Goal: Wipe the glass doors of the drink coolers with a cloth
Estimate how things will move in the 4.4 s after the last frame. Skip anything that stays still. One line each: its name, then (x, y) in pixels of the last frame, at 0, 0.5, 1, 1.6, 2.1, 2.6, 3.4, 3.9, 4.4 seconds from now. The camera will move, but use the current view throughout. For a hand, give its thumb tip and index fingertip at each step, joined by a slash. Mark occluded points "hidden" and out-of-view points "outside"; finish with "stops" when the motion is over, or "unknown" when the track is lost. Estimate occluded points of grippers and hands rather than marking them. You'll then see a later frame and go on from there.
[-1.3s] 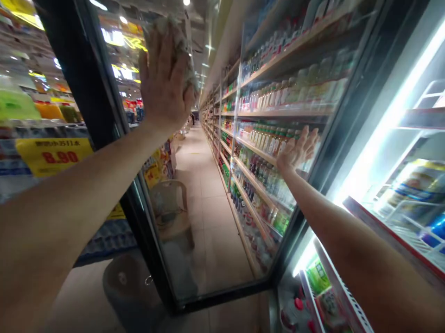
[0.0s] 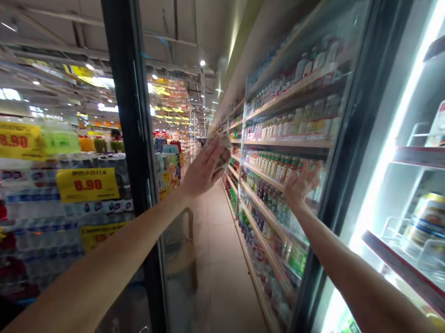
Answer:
crumpled grey-white cloth: (218, 154) (230, 154) (222, 171) (313, 177) (298, 170) (290, 188) (280, 212) (295, 212) (309, 212)
left hand: (222, 168)/(223, 143) (191, 177)/(189, 153) (194, 174)/(191, 153) (207, 194)/(205, 176) (209, 194)/(205, 175) (205, 214)/(204, 198) stops
right hand: (290, 174)/(299, 160) (232, 165)/(230, 150) (229, 180)/(221, 167) (287, 184)/(290, 175) (288, 172)/(288, 165) unknown

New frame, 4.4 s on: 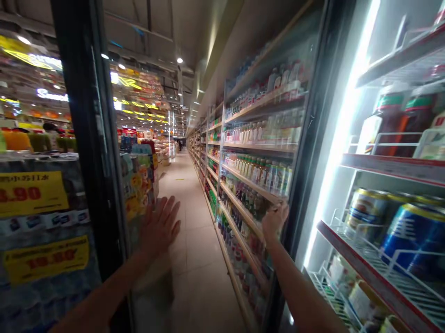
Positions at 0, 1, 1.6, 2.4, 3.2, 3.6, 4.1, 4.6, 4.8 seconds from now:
crumpled grey-white cloth: (278, 209) (236, 178) (250, 163) (218, 160) (233, 136) (270, 126) (262, 159) (218, 200) (289, 184)
left hand: (179, 220)/(178, 203) (178, 220)/(179, 203) (181, 204)/(173, 185) (178, 201)/(173, 184) (180, 202)/(173, 184) stops
right hand: (270, 209)/(276, 196) (238, 185)/(234, 174) (248, 171)/(242, 159) (227, 166)/(216, 158) (248, 143)/(244, 127) (262, 138)/(264, 124) (260, 168)/(257, 156) (232, 200)/(219, 196) (275, 189)/(280, 175)

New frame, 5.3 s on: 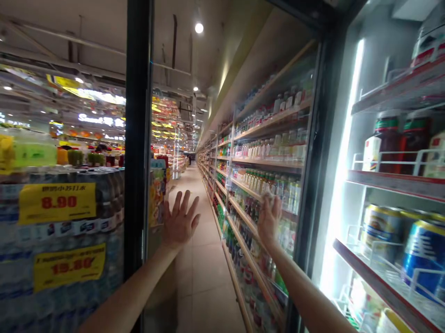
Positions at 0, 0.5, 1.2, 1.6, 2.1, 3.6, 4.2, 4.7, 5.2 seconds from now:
crumpled grey-white cloth: (269, 202) (236, 221) (279, 230) (281, 240) (279, 241) (234, 223) (271, 179) (240, 183) (212, 194)
left hand: (198, 213)/(199, 196) (192, 228)/(197, 212) (192, 226)/(196, 212) (192, 226)/(196, 211) (189, 236)/(190, 221) (187, 238)/(189, 223) (187, 242)/(189, 226) stops
right hand: (263, 211)/(263, 197) (244, 231)/(235, 219) (267, 239)/(268, 224) (269, 244)/(273, 229) (263, 243)/(268, 226) (247, 223)/(236, 214) (262, 192)/(264, 178) (241, 198)/(235, 186) (221, 207)/(211, 199)

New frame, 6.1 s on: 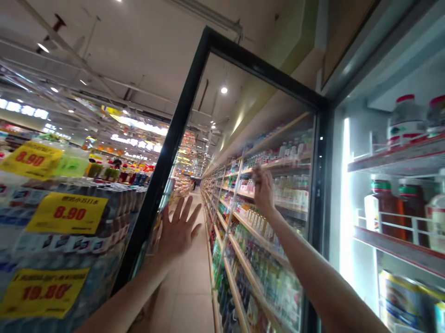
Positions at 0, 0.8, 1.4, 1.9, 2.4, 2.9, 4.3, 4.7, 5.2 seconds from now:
crumpled grey-white cloth: (261, 176) (271, 166) (223, 222) (217, 207) (193, 177) (205, 208) (210, 281) (213, 266) (234, 269)
left hand: (203, 224)/(203, 205) (201, 223)/(202, 205) (200, 224)/(201, 206) (213, 223)/(213, 204) (199, 191)/(199, 174) (208, 225)/(215, 209) (201, 284)/(216, 281) (205, 273)/(221, 268) (231, 274)/(242, 269)
right hand: (260, 185)/(256, 174) (262, 177)/(261, 166) (238, 221)/(224, 218) (220, 218)/(221, 199) (245, 214)/(246, 197) (246, 216)/(246, 200) (250, 216)/(250, 200) (249, 219)/(248, 203) (267, 217)/(271, 202)

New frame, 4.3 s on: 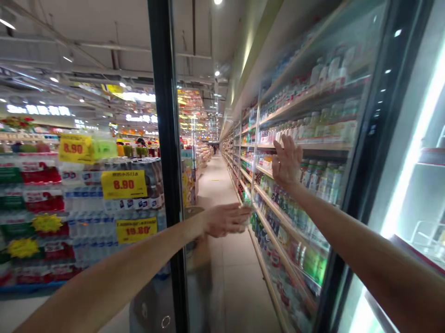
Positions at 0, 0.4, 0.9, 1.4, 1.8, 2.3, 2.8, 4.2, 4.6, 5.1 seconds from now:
crumpled grey-white cloth: (241, 217) (241, 206) (261, 207) (260, 164) (262, 172) (257, 136) (259, 140) (275, 144) (280, 147) (263, 133)
left hand: (232, 220)/(246, 217) (235, 212)/(249, 207) (259, 211)/(270, 207) (257, 176)/(270, 165) (262, 185)/(274, 175) (265, 154)/(269, 135) (269, 157)/(273, 138) (283, 156)/(287, 142) (287, 165)/(292, 148) (252, 150)/(249, 117)
right hand: (273, 158)/(273, 141) (273, 161)/(271, 145) (294, 156)/(300, 138) (297, 159)/(303, 140) (298, 158)/(304, 140) (298, 159)/(304, 142) (299, 159)/(304, 141) (300, 161)/(303, 144) (304, 163)/(309, 145) (264, 147)/(261, 131)

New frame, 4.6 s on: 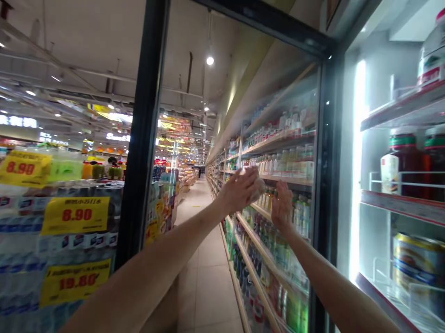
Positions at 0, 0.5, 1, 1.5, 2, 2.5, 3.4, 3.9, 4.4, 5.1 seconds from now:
crumpled grey-white cloth: (252, 184) (238, 171) (230, 194) (257, 221) (304, 236) (301, 257) (294, 268) (279, 253) (245, 239) (297, 236)
left hand: (259, 202)/(263, 186) (226, 187)/(222, 159) (220, 204)/(219, 181) (213, 222)/(212, 202) (213, 224)/(213, 203) (192, 263)/(193, 245) (192, 261)/(196, 242) (193, 258)/(196, 240) (203, 251)/(207, 234) (208, 247)/(213, 230)
right hand: (275, 199)/(278, 182) (239, 184)/(236, 169) (234, 204)/(230, 191) (254, 229)/(254, 214) (293, 240)/(297, 224) (285, 259)/(297, 245) (283, 269)/(295, 256) (268, 259)/(276, 242) (240, 250)/(238, 234) (285, 234)/(297, 223)

